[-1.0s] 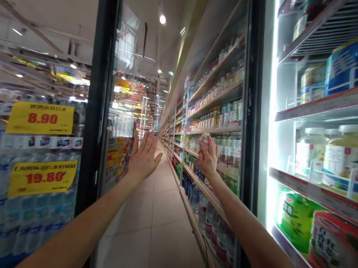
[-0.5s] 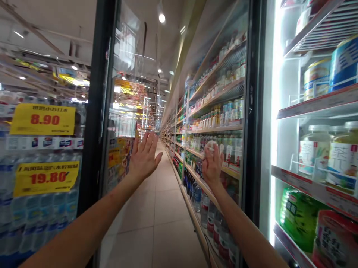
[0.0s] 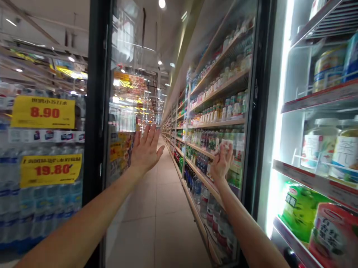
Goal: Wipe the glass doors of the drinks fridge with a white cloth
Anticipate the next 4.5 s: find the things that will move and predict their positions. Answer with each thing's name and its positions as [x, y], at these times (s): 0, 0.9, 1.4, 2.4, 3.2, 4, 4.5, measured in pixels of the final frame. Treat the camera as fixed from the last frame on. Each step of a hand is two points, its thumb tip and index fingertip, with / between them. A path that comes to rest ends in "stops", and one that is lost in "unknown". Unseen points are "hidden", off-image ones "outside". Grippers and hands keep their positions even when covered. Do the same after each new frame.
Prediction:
white cloth: [225, 147] [207, 163] [198, 173] [213, 174] [196, 183] [209, 182] [156, 184]
right hand: [218, 155]/[222, 145] [204, 175]/[202, 165] [196, 186]/[192, 176] [206, 186]/[208, 174] [194, 196]/[189, 186] [202, 193]/[204, 181] [155, 198]/[149, 189]

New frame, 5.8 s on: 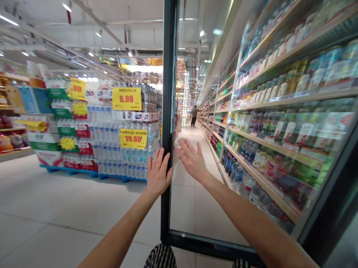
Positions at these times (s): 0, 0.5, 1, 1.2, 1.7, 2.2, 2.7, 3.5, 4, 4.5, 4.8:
white cloth: [180, 145] [180, 120] [207, 95] [190, 117] [240, 94] [265, 96] [284, 109] [334, 127] [308, 135] [304, 137] [280, 139]
left hand: [170, 168]/[169, 154] [176, 149]/[172, 133] [189, 130]/[185, 111] [191, 126]/[187, 107] [201, 116]/[198, 97] [210, 116]/[206, 97] [218, 114]/[214, 95] [221, 128]/[222, 109] [220, 132]/[222, 114] stops
right hand: [182, 159]/[175, 151] [181, 135]/[176, 126] [202, 110]/[199, 98] [190, 132]/[182, 124] [233, 109]/[233, 95] [254, 111]/[256, 96] [274, 121]/[277, 105] [318, 135]/[322, 121] [297, 144]/[297, 131] [291, 148]/[291, 137] [270, 152]/[269, 140]

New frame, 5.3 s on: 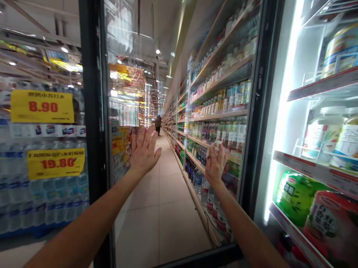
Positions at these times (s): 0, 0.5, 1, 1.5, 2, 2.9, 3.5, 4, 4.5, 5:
white cloth: [217, 147] [233, 158] [228, 160] [233, 170] [213, 176] [205, 189] [188, 188] [159, 199] [137, 205] [117, 213]
right hand: [210, 159]/[211, 148] [225, 164]/[229, 154] [219, 168]/[222, 158] [226, 177]/[229, 166] [209, 188]/[207, 177] [200, 201]/[200, 189] [185, 203]/[182, 191] [161, 208]/[154, 200] [140, 217]/[131, 211] [125, 222]/[116, 218]

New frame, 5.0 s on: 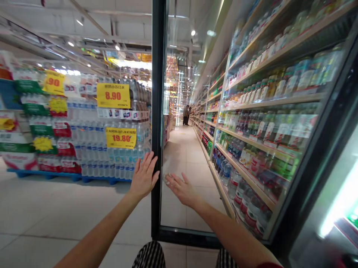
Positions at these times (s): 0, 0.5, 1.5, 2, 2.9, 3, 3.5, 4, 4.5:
white cloth: [168, 179] [165, 150] [166, 99] [197, 90] [249, 87] [245, 85] [263, 93] [295, 101] [318, 113]
left hand: [157, 171]/[157, 157] [155, 161]/[153, 146] [162, 123]/[157, 105] [174, 113]/[169, 94] [186, 115]/[182, 97] [187, 115]/[184, 98] [202, 109]/[198, 91] [204, 110]/[202, 92] [203, 111]/[202, 93]
right hand: [174, 187]/[168, 182] [170, 162]/[162, 155] [168, 113]/[160, 102] [193, 103]/[191, 88] [237, 96]/[242, 79] [234, 99]/[238, 83] [252, 103]/[259, 87] [282, 109]/[292, 95] [303, 119]/[318, 106]

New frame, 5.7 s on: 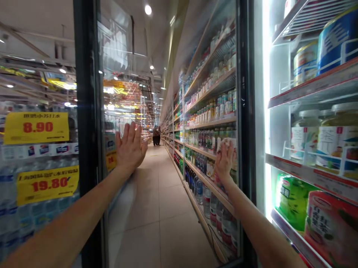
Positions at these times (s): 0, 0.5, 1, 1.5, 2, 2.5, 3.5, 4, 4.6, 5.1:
white cloth: [227, 145] [232, 154] [233, 168] [231, 174] [218, 179] [229, 191] [190, 199] [196, 191] [213, 178] [213, 170]
left hand: [146, 141]/[140, 125] [170, 171]/[172, 156] [170, 170]/[171, 156] [168, 173]/[170, 158] [162, 190]/[163, 174] [160, 193]/[160, 178] stops
right hand: [220, 153]/[222, 143] [227, 161]/[230, 151] [227, 175]/[236, 166] [223, 180]/[231, 171] [215, 189]/[218, 178] [222, 198]/[227, 188] [191, 211]/[186, 200] [194, 202]/[191, 191] [209, 190]/[210, 179] [208, 180]/[210, 169]

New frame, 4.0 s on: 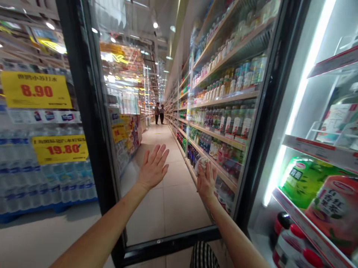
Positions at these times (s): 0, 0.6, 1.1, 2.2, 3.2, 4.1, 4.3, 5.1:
white cloth: [202, 165] [221, 155] [223, 147] [227, 139] [216, 135] [219, 123] [205, 129] [244, 117]
left hand: [167, 164]/[169, 150] [167, 164]/[169, 150] [167, 164]/[169, 150] [167, 164]/[169, 150] [156, 142]/[154, 124] stops
right hand: [200, 175]/[199, 165] [216, 166]/[218, 155] [216, 156]/[220, 146] [220, 149]/[222, 138] [213, 147]/[211, 137] [211, 136]/[211, 123] [203, 141]/[198, 132] [234, 125]/[238, 113]

